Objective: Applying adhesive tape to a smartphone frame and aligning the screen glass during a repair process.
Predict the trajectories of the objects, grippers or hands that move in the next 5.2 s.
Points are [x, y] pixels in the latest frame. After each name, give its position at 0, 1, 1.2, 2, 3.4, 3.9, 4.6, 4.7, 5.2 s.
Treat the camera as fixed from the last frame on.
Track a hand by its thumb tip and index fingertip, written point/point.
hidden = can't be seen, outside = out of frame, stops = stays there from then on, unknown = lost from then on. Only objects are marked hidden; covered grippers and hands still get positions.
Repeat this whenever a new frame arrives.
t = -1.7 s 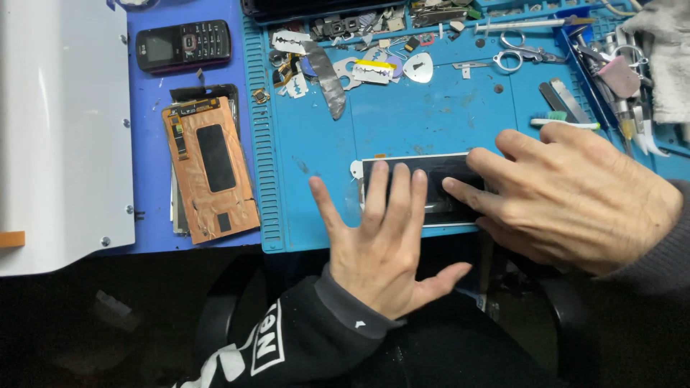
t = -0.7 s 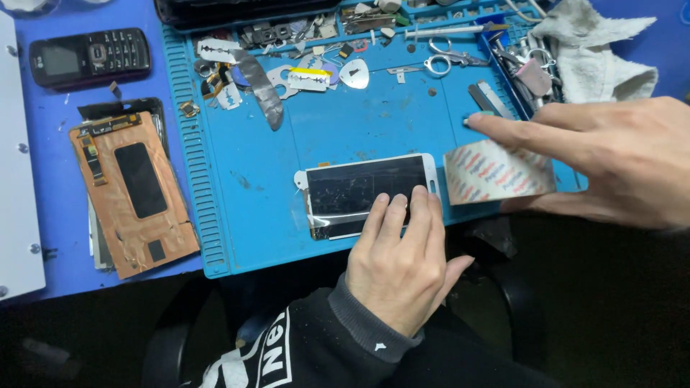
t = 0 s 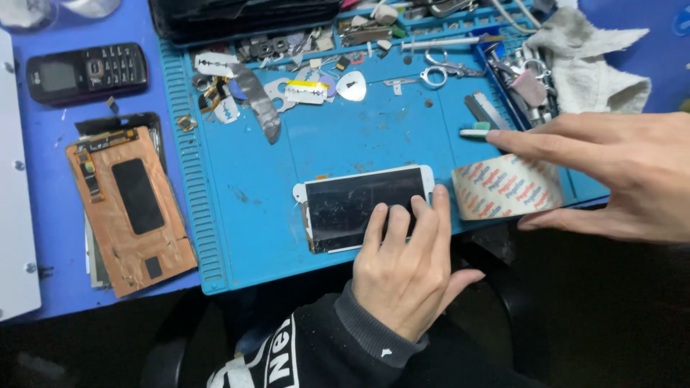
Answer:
metal scalpel: [491, 110] [491, 110] [495, 114] [613, 27] [389, 112] [384, 144] [398, 132] [410, 134] [425, 106]
left hand: [476, 269]/[440, 188] [454, 227]/[479, 192] [446, 214]/[484, 184] [466, 272]/[463, 160] [463, 249]/[473, 188] [466, 274]/[468, 192] [475, 278]/[475, 189] [477, 275]/[473, 189] [465, 230]/[469, 185]
right hand: [543, 222]/[497, 132] [514, 142]/[526, 138] [521, 151]/[527, 142] [617, 53]/[624, 63] [442, 124]/[458, 153] [436, 161]/[442, 175] [433, 135]/[433, 136] [444, 130]/[436, 132] [490, 111]/[465, 111]

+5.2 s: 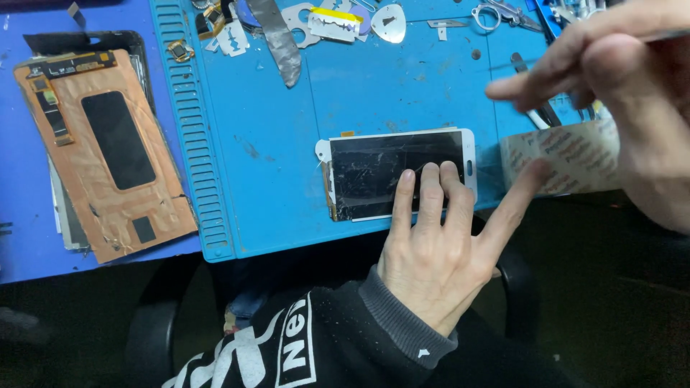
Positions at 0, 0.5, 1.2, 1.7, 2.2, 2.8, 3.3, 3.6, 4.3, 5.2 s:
metal scalpel: [647, 41] [555, 108] [554, 133] [527, 150] [506, 209] [523, 219] [574, 137] [535, 155] [529, 161] [519, 171]
left hand: [504, 209]/[534, 160] [502, 212]/[530, 164] [496, 214]/[528, 169] [465, 218]/[462, 171] [455, 199]/[453, 160] [450, 200]/[448, 177] [448, 197]/[455, 164] [450, 202]/[457, 162] stops
right hand: [602, 70]/[546, 69] [598, 123]/[558, 124] [527, 138]/[535, 166] [496, 162]/[513, 172] [477, 236]/[500, 201] [503, 241]/[527, 224] [555, 152]/[537, 167] [509, 180]/[526, 187] [500, 185]/[518, 188] [499, 200]/[523, 211]

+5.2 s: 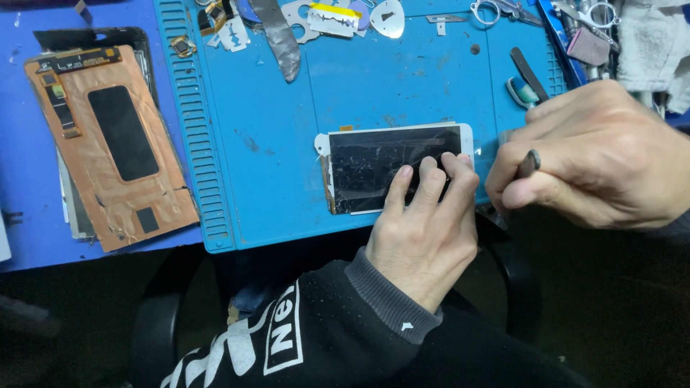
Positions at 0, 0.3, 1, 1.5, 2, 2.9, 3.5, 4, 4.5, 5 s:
roll of clear tape with printed core: [522, 159] [522, 159] [522, 159] [522, 159] [522, 159] [605, 209] [649, 210] outside hidden hidden
metal scalpel: [526, 164] [578, 133] [625, 97] [650, 74] [643, 19] stops
left hand: [453, 196]/[459, 157] [451, 197]/[462, 156] [469, 237]/[471, 155] [472, 241]/[472, 160] [476, 242]/[475, 162] [477, 246]/[485, 163] [480, 245]/[479, 166] [502, 227]/[495, 150] [608, 208]/[660, 87] [522, 147]/[599, 52]
right hand: [504, 194]/[530, 206] [551, 144]/[576, 188] [547, 153]/[602, 109] [591, 65]/[604, 45] [662, 94]/[661, 78] [488, 168]/[535, 163] [531, 152]/[541, 139] [602, 153]/[617, 62] [544, 204]/[562, 108] [497, 207]/[662, 14]

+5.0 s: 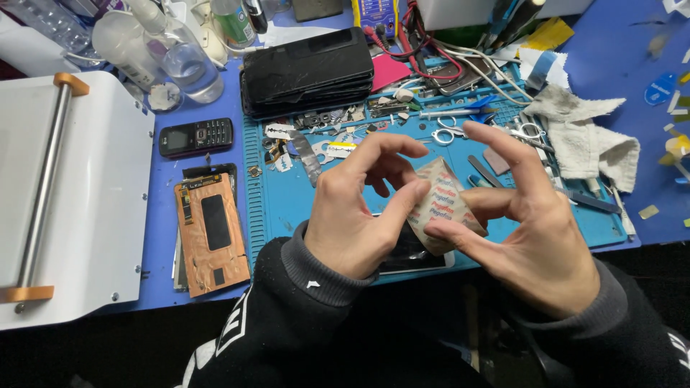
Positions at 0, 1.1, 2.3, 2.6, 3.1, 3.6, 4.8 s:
roll of clear tape with printed core: [442, 207] [452, 188] [459, 195] [465, 194] [498, 205] [553, 102] hidden
left hand: [417, 194]/[421, 152] [436, 194]/[434, 181] [442, 200]/[442, 188] [446, 204]/[441, 183] [421, 207]/[426, 163] [379, 277]/[377, 254] [402, 263]/[391, 209]
right hand: [438, 239]/[464, 137] [441, 236]/[456, 180] [442, 238]/[489, 151] [451, 240]/[488, 164] [497, 241]/[551, 134] [554, 123]/[567, 87] [473, 246]/[472, 219]

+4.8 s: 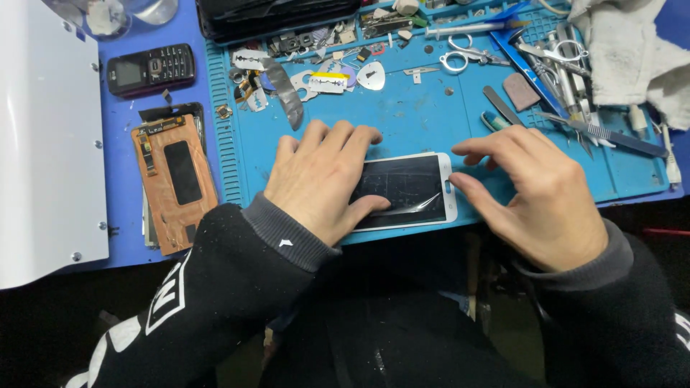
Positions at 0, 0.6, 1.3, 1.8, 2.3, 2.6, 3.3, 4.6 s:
white-framed cracked smartphone screen: [397, 193] [395, 200] [393, 203] [391, 204] [388, 202] [386, 203] [403, 111] [361, 175]
left hand: [383, 201]/[372, 142] [389, 205]/[369, 165] [386, 210]/[371, 169] [380, 202]/[377, 174] [384, 198]/[375, 158] [382, 194]/[383, 130] [341, 163]/[328, 88] [362, 144]/[350, 135]
right hand: [461, 182]/[462, 152] [438, 244]/[437, 150] [435, 242]/[432, 158] [443, 186]/[429, 158] [398, 188]/[391, 164] [397, 190]/[394, 177] [458, 117]/[456, 94] [411, 115]/[400, 119]

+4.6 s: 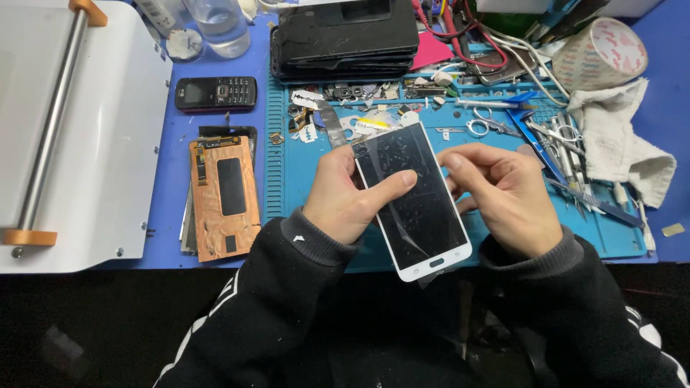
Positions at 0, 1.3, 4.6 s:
white-framed cracked smartphone screen: [412, 200] [424, 213] [363, 204]
left hand: [414, 175]/[400, 166] [422, 197]/[418, 178] [384, 195]/[404, 189]
right hand: [451, 157]/[438, 160] [448, 172]/[449, 148] [611, 289]/[546, 247]

